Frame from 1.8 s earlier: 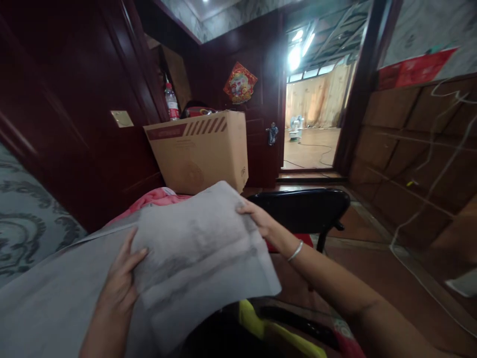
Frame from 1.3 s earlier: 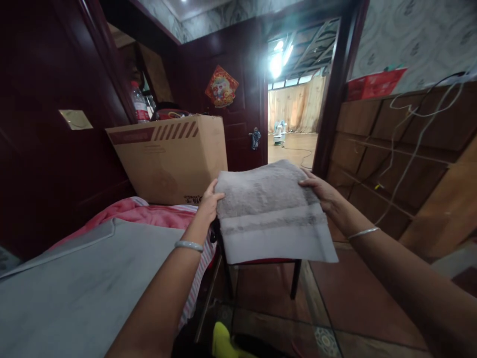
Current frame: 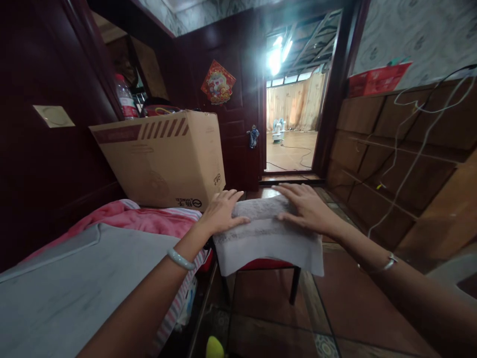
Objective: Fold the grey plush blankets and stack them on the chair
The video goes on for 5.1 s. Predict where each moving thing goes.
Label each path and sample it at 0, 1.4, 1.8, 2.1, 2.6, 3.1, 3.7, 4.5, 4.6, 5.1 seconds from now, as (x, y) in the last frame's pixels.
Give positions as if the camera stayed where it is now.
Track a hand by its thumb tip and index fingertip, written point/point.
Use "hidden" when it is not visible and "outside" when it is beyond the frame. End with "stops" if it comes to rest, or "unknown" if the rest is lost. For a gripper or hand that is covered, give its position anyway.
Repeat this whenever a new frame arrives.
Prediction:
left hand: (248, 218)/(243, 193) (245, 231)/(241, 201) (254, 226)/(249, 206) (249, 228)/(247, 201) (213, 236)/(207, 230) (227, 237)/(227, 232) (230, 232)/(219, 202) (248, 224)/(239, 199) (258, 222)/(247, 197) (264, 226)/(250, 206)
right hand: (279, 212)/(275, 188) (284, 225)/(277, 193) (260, 226)/(255, 199) (262, 226)/(257, 200) (267, 229)/(259, 196) (296, 224)/(284, 196) (299, 229)/(293, 191) (280, 218)/(274, 192) (271, 221)/(266, 194) (270, 225)/(267, 198)

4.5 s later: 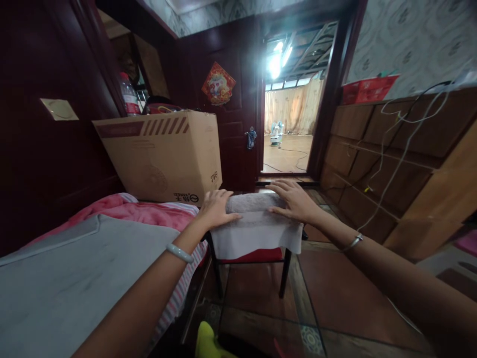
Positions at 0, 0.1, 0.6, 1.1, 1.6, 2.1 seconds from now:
folded grey plush blanket: (255, 219) (254, 219) (254, 215) (256, 215) (249, 224) (254, 233)
left hand: (240, 215)/(233, 194) (248, 213)/(240, 192) (254, 218)/(242, 200) (235, 223)/(234, 196) (171, 270)/(172, 240) outside
right hand: (268, 210)/(264, 188) (260, 213)/(257, 189) (259, 217)/(258, 193) (274, 217)/(271, 192) (258, 225)/(251, 200) (182, 321)/(158, 315)

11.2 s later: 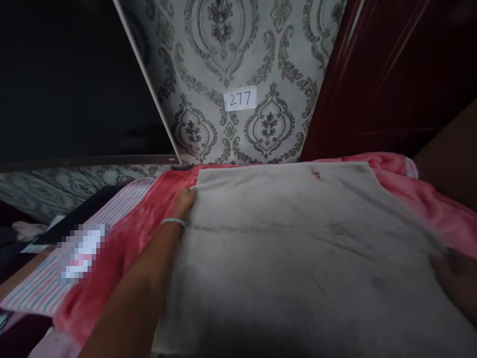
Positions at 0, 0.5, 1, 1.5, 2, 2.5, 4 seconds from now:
large grey plush blanket: (298, 259) (295, 244) (284, 247) (263, 236) (268, 239) (263, 243) (269, 225)
left hand: (195, 189)/(193, 193) (199, 171)/(196, 171) (209, 169)/(201, 165) (247, 215)/(248, 202) (247, 212)/(245, 201) (245, 222)/(239, 208) (260, 210)/(256, 196)

